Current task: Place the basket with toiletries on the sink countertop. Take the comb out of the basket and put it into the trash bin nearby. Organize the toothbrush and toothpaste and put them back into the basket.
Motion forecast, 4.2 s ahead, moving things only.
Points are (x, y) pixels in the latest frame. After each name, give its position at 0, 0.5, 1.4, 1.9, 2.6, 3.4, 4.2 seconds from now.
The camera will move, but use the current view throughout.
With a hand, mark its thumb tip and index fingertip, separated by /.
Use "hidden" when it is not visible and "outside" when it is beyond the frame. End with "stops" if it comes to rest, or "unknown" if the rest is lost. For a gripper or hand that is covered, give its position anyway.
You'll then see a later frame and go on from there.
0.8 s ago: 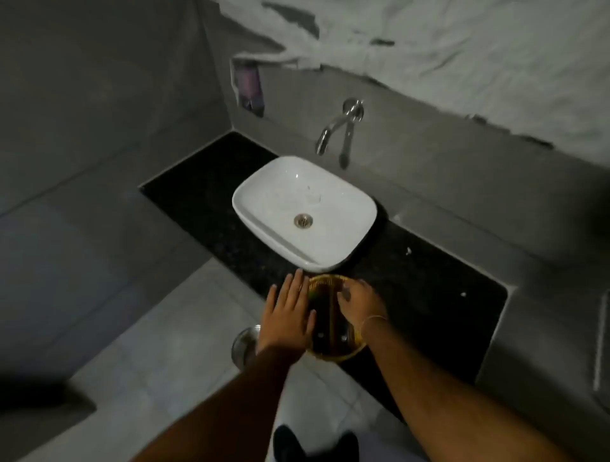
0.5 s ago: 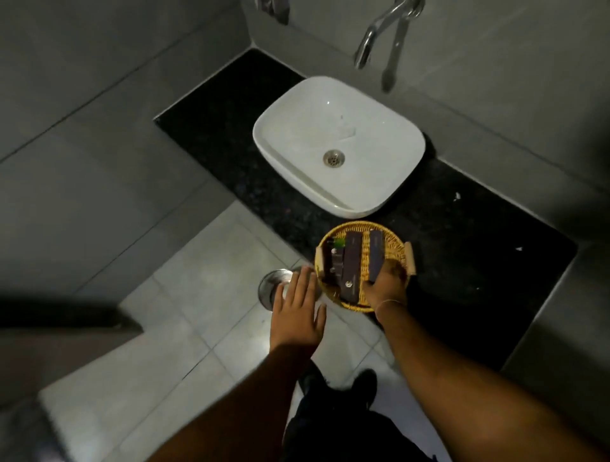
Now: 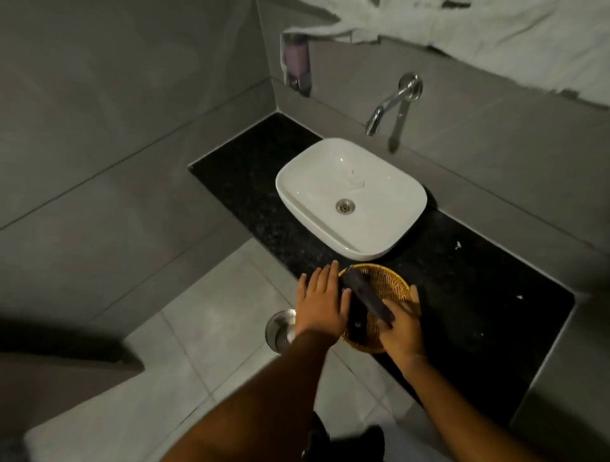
long dark toothbrush box: (368, 295) (377, 297) (390, 276) (383, 284) (335, 321) (276, 305) (295, 336)
white toothbrush: hidden hidden hidden hidden (404, 314) (427, 390) (387, 358)
left hand: (348, 288)/(334, 262) (346, 273)/(348, 272) (401, 291)/(402, 267) (396, 289)/(404, 264) (332, 337)/(330, 329) (269, 326)/(260, 318) (392, 339)/(385, 375)
right hand: (380, 325)/(380, 305) (396, 325)/(391, 301) (405, 261)/(394, 269) (399, 281)/(387, 286) (418, 290)/(420, 294) (431, 328)/(425, 342) (412, 301)/(395, 317)

